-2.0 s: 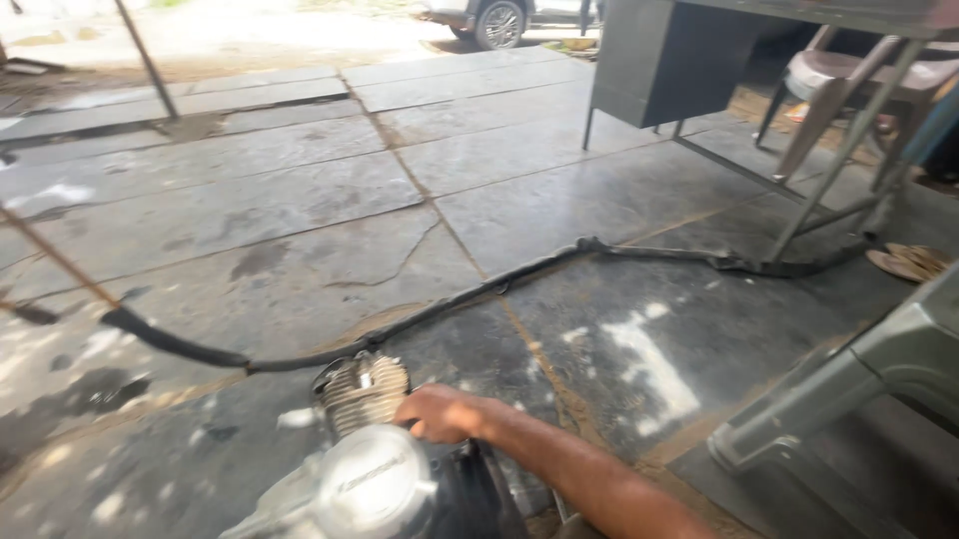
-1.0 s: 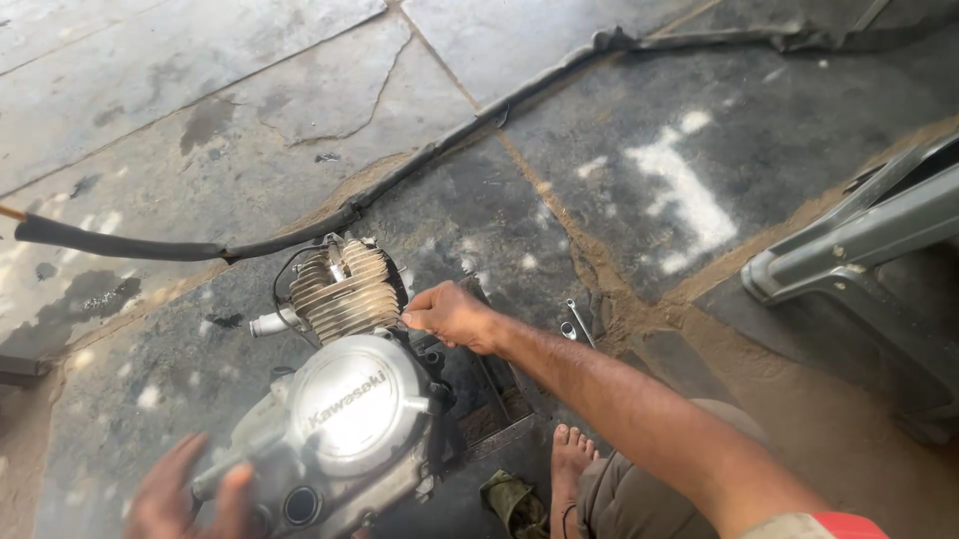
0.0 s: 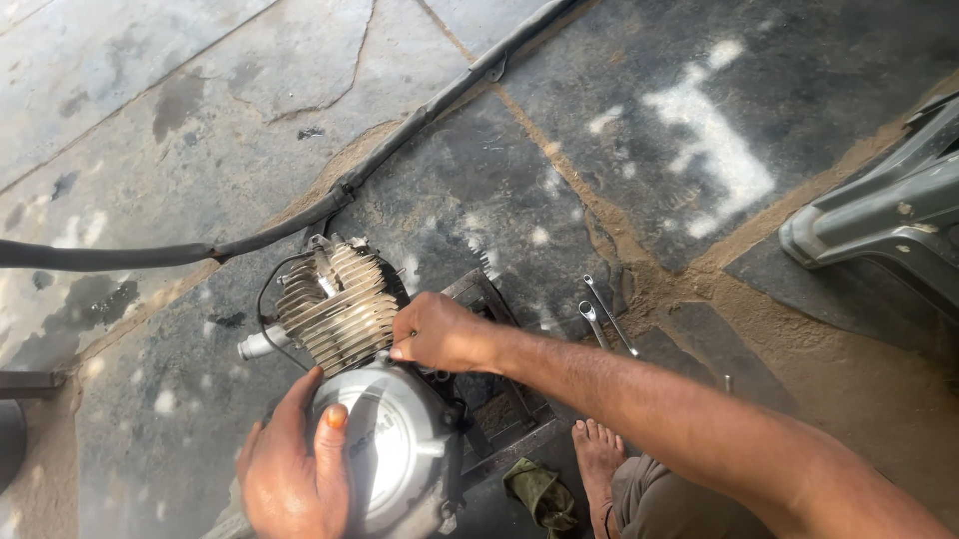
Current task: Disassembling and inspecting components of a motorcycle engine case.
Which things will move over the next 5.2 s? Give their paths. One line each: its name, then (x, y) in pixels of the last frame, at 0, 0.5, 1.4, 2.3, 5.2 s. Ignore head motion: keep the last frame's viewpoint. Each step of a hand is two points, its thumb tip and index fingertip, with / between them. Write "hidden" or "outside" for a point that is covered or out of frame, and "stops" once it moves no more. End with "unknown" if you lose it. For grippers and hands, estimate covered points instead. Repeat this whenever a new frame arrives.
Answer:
left hand: (342, 405)/(312, 373) (332, 416)/(310, 385) (320, 427)/(304, 401) (298, 432)/(289, 408) unknown
right hand: (390, 357)/(401, 358) (390, 364)/(399, 360) (385, 359)/(394, 355) (379, 377)/(385, 369) unknown

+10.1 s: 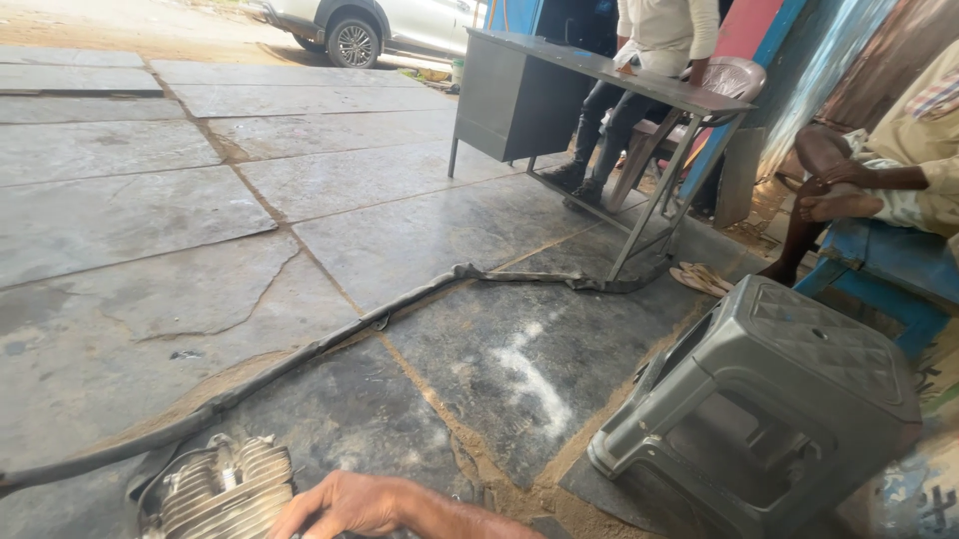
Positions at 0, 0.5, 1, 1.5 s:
right hand: outside/(293, 533) outside/(298, 536) (318, 528)/(302, 521) (315, 526)/(305, 518)

